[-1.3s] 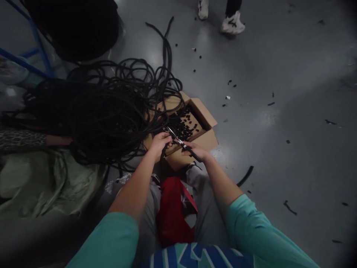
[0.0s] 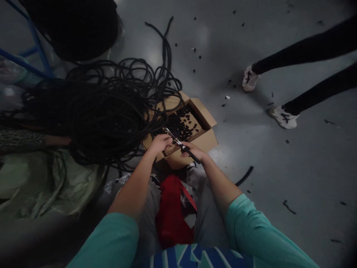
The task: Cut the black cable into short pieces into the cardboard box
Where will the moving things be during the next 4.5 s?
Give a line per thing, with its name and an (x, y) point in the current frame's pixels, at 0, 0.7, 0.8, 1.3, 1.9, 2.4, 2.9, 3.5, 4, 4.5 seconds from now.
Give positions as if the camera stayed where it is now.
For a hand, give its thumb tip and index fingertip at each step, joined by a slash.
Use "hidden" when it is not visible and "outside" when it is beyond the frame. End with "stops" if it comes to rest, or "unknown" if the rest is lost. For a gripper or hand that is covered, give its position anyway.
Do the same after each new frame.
left hand: (173, 140)/(173, 143) (174, 135)/(173, 141) (174, 135)/(174, 142) (171, 137)/(169, 135) (175, 138)/(173, 138) (174, 138)/(172, 140) (174, 140)/(171, 137) (174, 138)/(173, 142) (172, 135)/(171, 137) (175, 138)/(173, 139)

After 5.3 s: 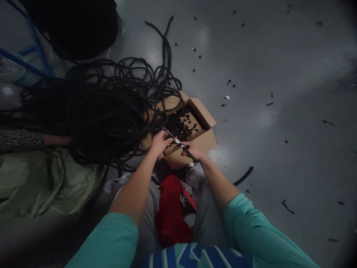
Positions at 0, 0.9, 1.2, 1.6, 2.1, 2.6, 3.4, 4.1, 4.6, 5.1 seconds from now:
black-handled scissors: (180, 144) (181, 144) (182, 144) (181, 145) (181, 144) (182, 143) (187, 140) (189, 156) (190, 173) (185, 157)
length of black cable: (243, 177) (243, 177) (244, 177) (243, 177) (244, 177) (244, 177) (242, 178) (248, 215) (247, 233) (251, 195)
left hand: (172, 140)/(170, 137) (171, 135)/(171, 140) (172, 134)/(172, 140) (175, 137)/(173, 143) (175, 137)/(173, 142) (174, 140)/(175, 142) (165, 130)/(165, 129) (146, 141)/(144, 138) (144, 160)/(145, 154) (163, 144)/(164, 143)
right hand: (183, 154)/(176, 146) (183, 154)/(176, 146) (184, 154)/(178, 147) (184, 156)/(176, 149) (184, 155)/(177, 148) (186, 154)/(178, 148) (184, 149)/(183, 143) (183, 163)/(185, 155) (183, 185)/(185, 171) (182, 170)/(179, 156)

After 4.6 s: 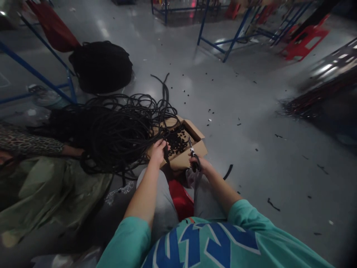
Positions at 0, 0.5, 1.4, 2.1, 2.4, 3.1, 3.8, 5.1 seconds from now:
black-handled scissors: (193, 153) (189, 147) (184, 143) stops
length of black cable: (228, 173) (228, 158) (216, 151) (218, 151) (218, 150) (217, 148) (215, 150) (214, 151)
left hand: (167, 141)/(166, 140) (176, 137)/(176, 137) (174, 135)/(174, 135) (179, 138)/(178, 139) (180, 138)/(179, 138) (180, 137)/(180, 138) (180, 137)/(177, 137) (176, 137)/(175, 140)
right hand: (190, 160)/(190, 155) (188, 154)/(184, 148) (185, 149)/(180, 144) (184, 151)/(179, 143) (184, 150)/(179, 141) (185, 150)/(179, 141) (185, 149)/(178, 142) (184, 149)/(177, 145)

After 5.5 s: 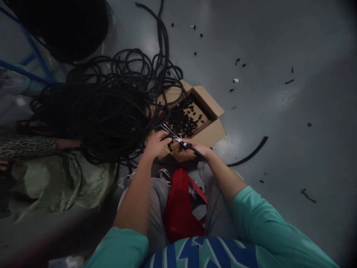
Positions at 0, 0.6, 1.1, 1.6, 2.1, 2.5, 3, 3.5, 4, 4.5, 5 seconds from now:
length of black cable: (234, 164) (234, 163) (232, 164) (229, 163) (226, 161) (219, 148) (222, 148) (222, 148) (222, 148) (219, 148) (218, 149)
left hand: (172, 140)/(171, 136) (169, 136)/(169, 136) (170, 137)/(169, 138) (170, 137)/(169, 142) (170, 138)/(168, 134) (172, 138)/(173, 141) (171, 134)/(171, 137) (168, 135)/(165, 131) (171, 134)/(167, 133) (174, 136)/(171, 135) (173, 136)/(169, 133)

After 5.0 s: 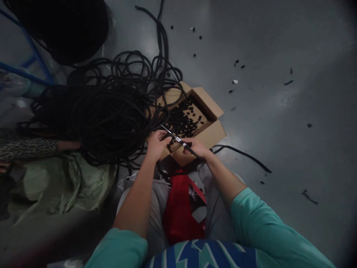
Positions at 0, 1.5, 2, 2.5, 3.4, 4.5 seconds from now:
left hand: (172, 138)/(168, 134) (166, 135)/(168, 136) (168, 136)/(169, 140) (170, 137)/(169, 143) (170, 136)/(166, 135) (173, 140)/(170, 138)

